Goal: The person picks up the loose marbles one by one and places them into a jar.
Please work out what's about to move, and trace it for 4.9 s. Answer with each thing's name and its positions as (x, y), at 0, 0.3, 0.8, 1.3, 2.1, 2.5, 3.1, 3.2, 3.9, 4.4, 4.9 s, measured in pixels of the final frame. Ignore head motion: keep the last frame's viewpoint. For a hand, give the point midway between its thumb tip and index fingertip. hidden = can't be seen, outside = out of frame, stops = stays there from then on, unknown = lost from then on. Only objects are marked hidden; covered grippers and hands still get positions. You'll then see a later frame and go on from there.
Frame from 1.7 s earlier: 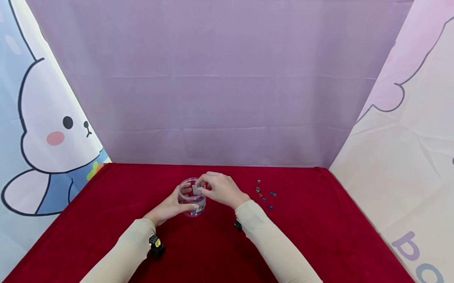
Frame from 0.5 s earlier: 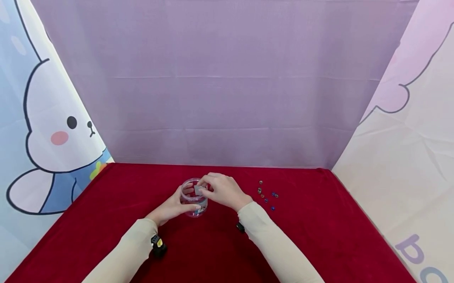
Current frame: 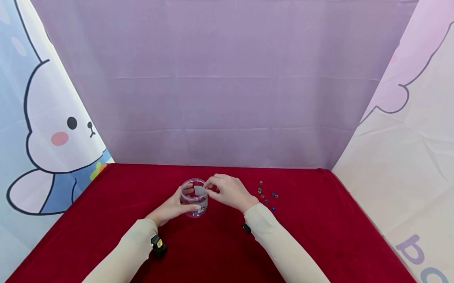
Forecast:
right hand: (204, 192) (209, 193) (216, 197) (228, 198) (248, 201) (258, 201) (268, 204) (269, 205) (270, 210) stops

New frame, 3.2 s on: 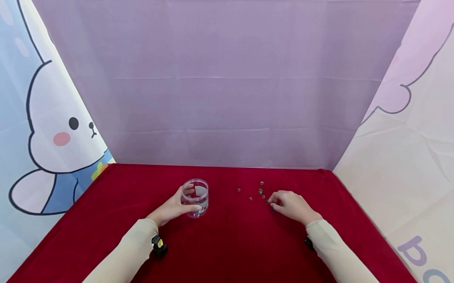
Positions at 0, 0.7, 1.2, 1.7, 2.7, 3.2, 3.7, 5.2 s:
blue glass marble: (274, 209) (274, 209) (274, 208) (275, 208) (263, 203) (253, 199) (243, 197) (215, 188)
right hand: (269, 206) (271, 210) (271, 211) (270, 211) (261, 206) (251, 202) (240, 199) (211, 190)

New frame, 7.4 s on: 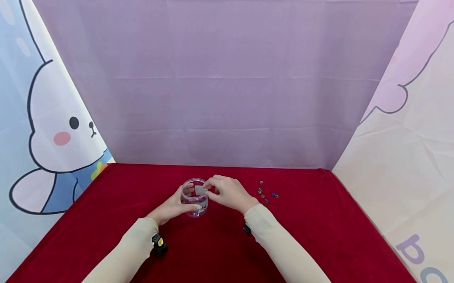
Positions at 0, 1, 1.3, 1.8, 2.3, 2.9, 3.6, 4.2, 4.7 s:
right hand: (204, 192) (226, 195) (231, 196) (243, 198) (253, 198) (263, 201) (264, 204) (263, 204) (261, 204)

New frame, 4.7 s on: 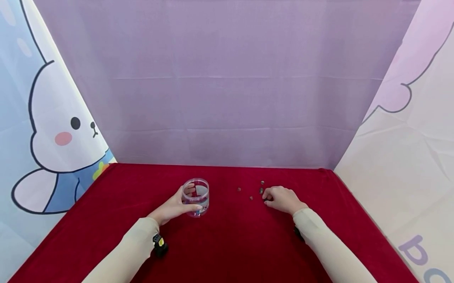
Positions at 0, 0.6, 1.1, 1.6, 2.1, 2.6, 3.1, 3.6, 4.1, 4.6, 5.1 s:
dark teal glass marble: (267, 200) (267, 200) (267, 199) (264, 197) (257, 194) (250, 193) (241, 190) (233, 188) (224, 187) (214, 187) (208, 187)
right hand: (263, 202) (264, 202) (264, 201) (261, 199) (255, 197) (247, 194) (238, 192) (230, 191) (221, 190) (211, 189) (205, 190)

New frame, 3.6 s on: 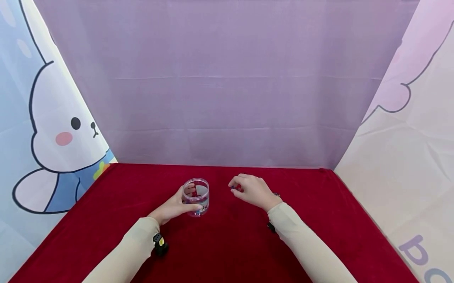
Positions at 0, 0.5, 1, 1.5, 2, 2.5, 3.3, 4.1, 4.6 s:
dark teal glass marble: (233, 188) (224, 186) (214, 187) (208, 187) (204, 187) hidden hidden hidden hidden
right hand: (229, 190) (220, 189) (210, 189) (204, 190) (201, 190) (201, 192) (207, 191) (225, 192) (240, 189)

